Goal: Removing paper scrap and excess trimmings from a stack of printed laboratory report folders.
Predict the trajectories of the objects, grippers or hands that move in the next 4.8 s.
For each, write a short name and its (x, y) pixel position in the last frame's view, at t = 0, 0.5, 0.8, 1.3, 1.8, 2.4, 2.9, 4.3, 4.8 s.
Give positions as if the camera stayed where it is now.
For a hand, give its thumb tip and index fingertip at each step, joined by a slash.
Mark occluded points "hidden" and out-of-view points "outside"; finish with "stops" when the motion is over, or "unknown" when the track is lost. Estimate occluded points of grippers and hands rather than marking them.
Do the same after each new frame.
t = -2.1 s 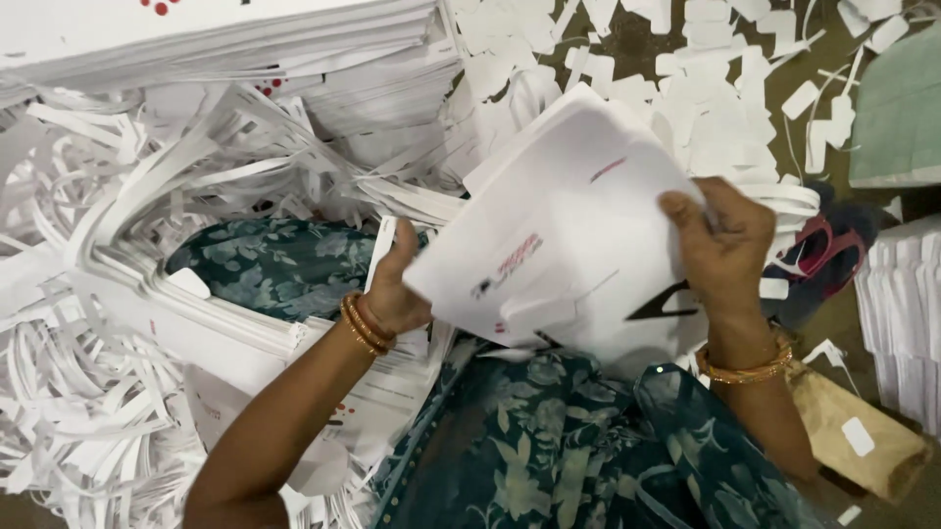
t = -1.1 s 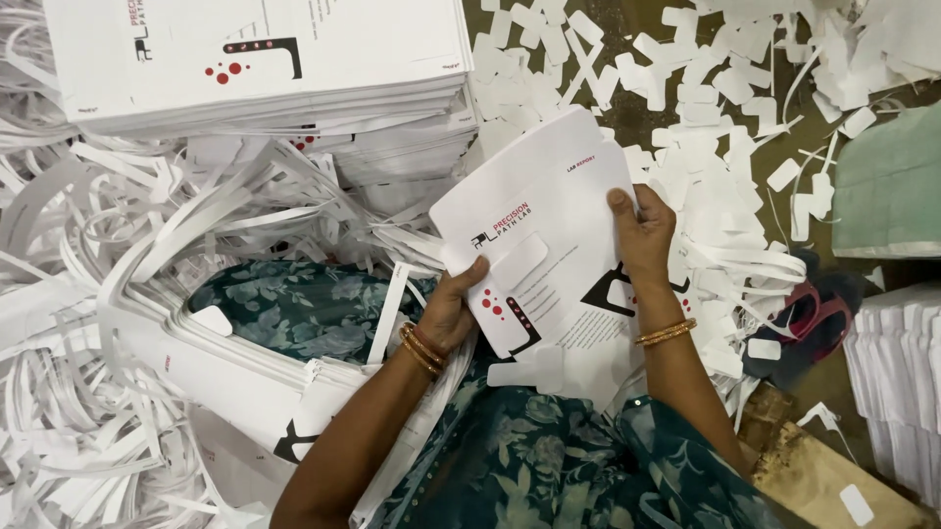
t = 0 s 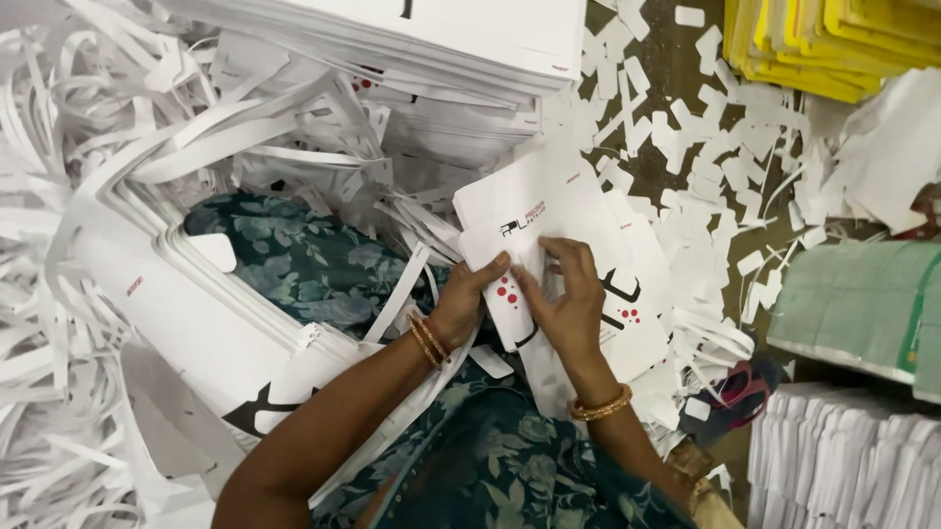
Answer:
bunch of trimmed white lab report folders: (544, 264) (544, 264) (553, 259) (549, 261) (553, 265) (561, 277) (577, 282) (761, 265) (798, 305)
left hand: (505, 256)/(516, 256) (507, 253)/(518, 263) (513, 257)/(524, 258) (505, 266)/(508, 259) (507, 268)/(511, 261) (514, 267)/(520, 263) (525, 283)/(532, 268) (632, 277)/(611, 231) (650, 330)/(633, 241)
right hand: (516, 271)/(541, 239) (522, 260)/(537, 241) (546, 249)/(548, 243) (512, 272)/(519, 272) (520, 284)/(527, 281) (566, 263)/(606, 211) (636, 239)/(639, 218) (778, 347)/(794, 325) (771, 378)/(811, 350)

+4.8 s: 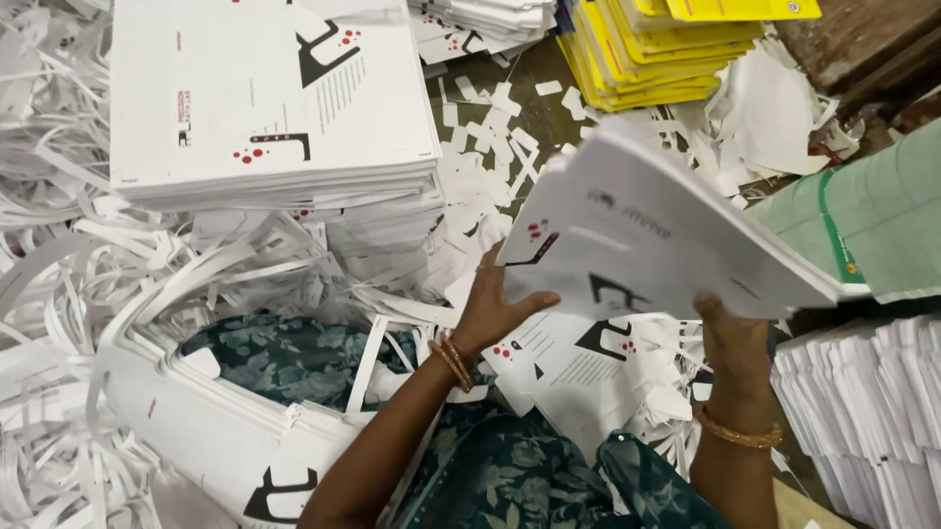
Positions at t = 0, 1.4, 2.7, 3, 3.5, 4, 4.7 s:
bunch of trimmed white lab report folders: (654, 235) (530, 314) (512, 312) (503, 310) (500, 315) (508, 314) (476, 301)
left hand: (556, 303)/(519, 244) (463, 312)/(489, 303) (461, 311)/(464, 307) (459, 305)/(464, 303) (458, 304)/(468, 306) (468, 317)/(468, 314) (471, 310)/(479, 312)
right hand: (674, 300)/(699, 266) (563, 260)/(567, 257) (484, 325)/(487, 298) (483, 323)/(486, 300) (482, 329)/(484, 301) (542, 261)/(575, 237) (475, 323)/(497, 303)

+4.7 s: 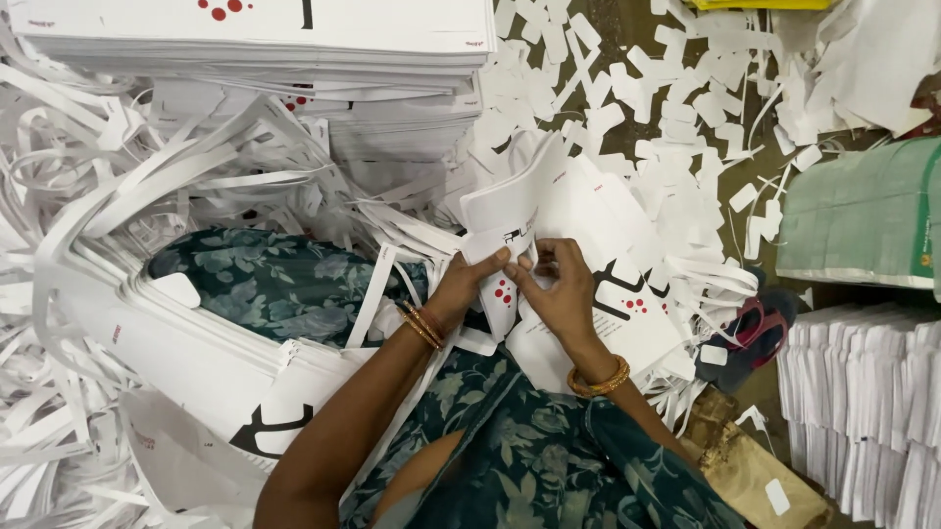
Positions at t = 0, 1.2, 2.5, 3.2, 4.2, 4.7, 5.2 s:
bunch of trimmed white lab report folders: (512, 242) (542, 258) (556, 267) (555, 267) (762, 212) (907, 175) outside
left hand: (504, 253)/(510, 252) (501, 256)/(503, 259) (513, 256)/(525, 265) (509, 254)/(519, 265) (786, 321)/(788, 317) (870, 354)/(850, 329) outside/(924, 289)
right hand: (506, 269)/(535, 250) (513, 273)/(519, 273) (587, 268)/(597, 268) (541, 264)/(550, 267) (562, 334)/(541, 325) (650, 362)/(631, 362) (732, 357)/(696, 340)

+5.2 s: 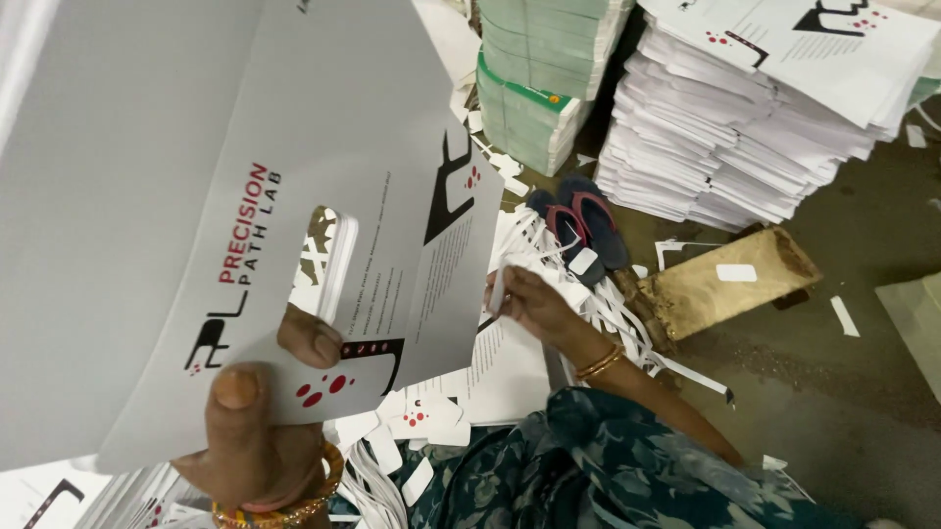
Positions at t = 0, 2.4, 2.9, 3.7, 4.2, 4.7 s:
bunch of trimmed white lab report folders: (279, 220) outside outside (650, 56) stops
second bunch of trimmed white lab report folders: (478, 375) (478, 375) (478, 375) (478, 375) (343, 394) (310, 431)
right hand: (504, 273)/(487, 288) (766, 27)/(738, 59) (834, 17)/(803, 40) (595, 126)/(600, 128) (351, 321)/(340, 289) (320, 345)/(317, 324)

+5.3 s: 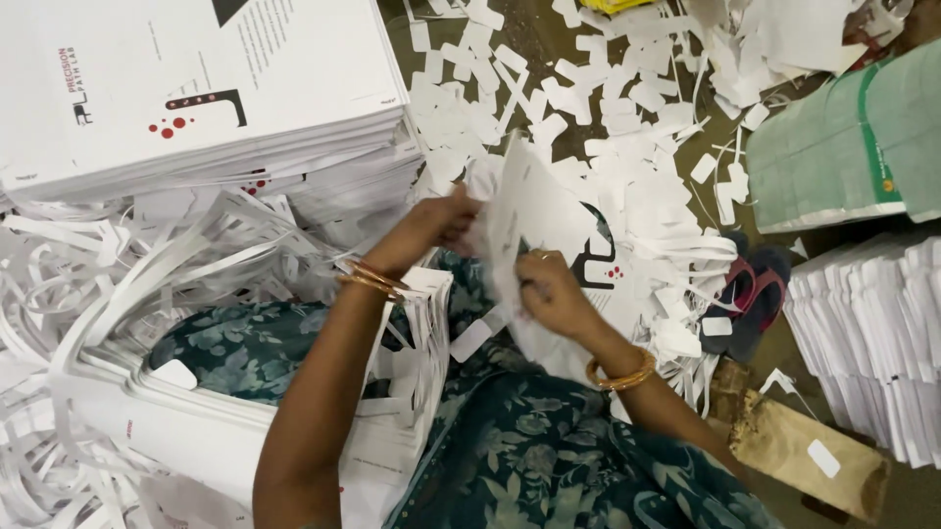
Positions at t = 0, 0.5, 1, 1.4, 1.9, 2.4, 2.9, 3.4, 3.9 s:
second bunch of trimmed white lab report folders: (551, 257) (716, 210) (589, 225) (587, 185) (626, 192) (619, 204) outside hidden hidden
stack of printed folder sheets with untrimmed edges: (213, 448) (213, 448) (213, 448) (213, 448) (213, 448) (213, 448) (213, 448) (213, 448) (193, 511)
left hand: (465, 193)/(490, 219) (532, 258)/(515, 192) (494, 202)/(501, 194) (495, 201)/(500, 191) (511, 218)/(517, 215) (520, 221)/(518, 216) (471, 206)/(474, 190) (67, 267)/(32, 235) (47, 414)/outside
right hand: (515, 290)/(508, 281) (810, 248)/(762, 256) (749, 188)/(697, 190) (695, 231)/(686, 206) (722, 260)/(721, 239) (736, 266)/(734, 243) outside (739, 196)/(733, 187) (502, 281)/(492, 270)

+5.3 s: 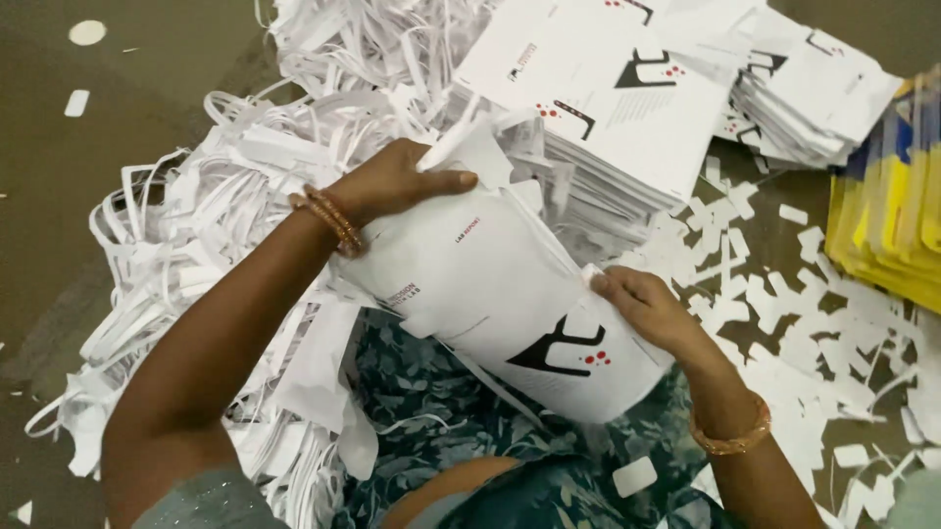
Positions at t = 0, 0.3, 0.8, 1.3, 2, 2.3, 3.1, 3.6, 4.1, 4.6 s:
stack of printed folder sheets with untrimmed edges: (500, 294) (542, 298) (492, 351) (475, 328) (486, 320) (482, 325) (481, 317) (480, 322) (479, 329) (484, 333)
left hand: (476, 189)/(461, 185) (489, 213)/(467, 226) (383, 221)/(371, 236) (512, 309)/(516, 255) (493, 335)/(502, 327) (482, 339)/(474, 328) (518, 306)/(521, 288) (478, 300)/(479, 276) (490, 287)/(473, 266) (488, 298)/(476, 277)
right hand: (597, 284)/(586, 297) (659, 293)/(634, 285) (517, 233)/(550, 270) (508, 239)/(526, 261) (529, 271)/(517, 286) (510, 283)/(535, 297) (501, 254)/(546, 261) (515, 279)/(521, 273) (521, 268)/(520, 257) (521, 266)/(524, 260)

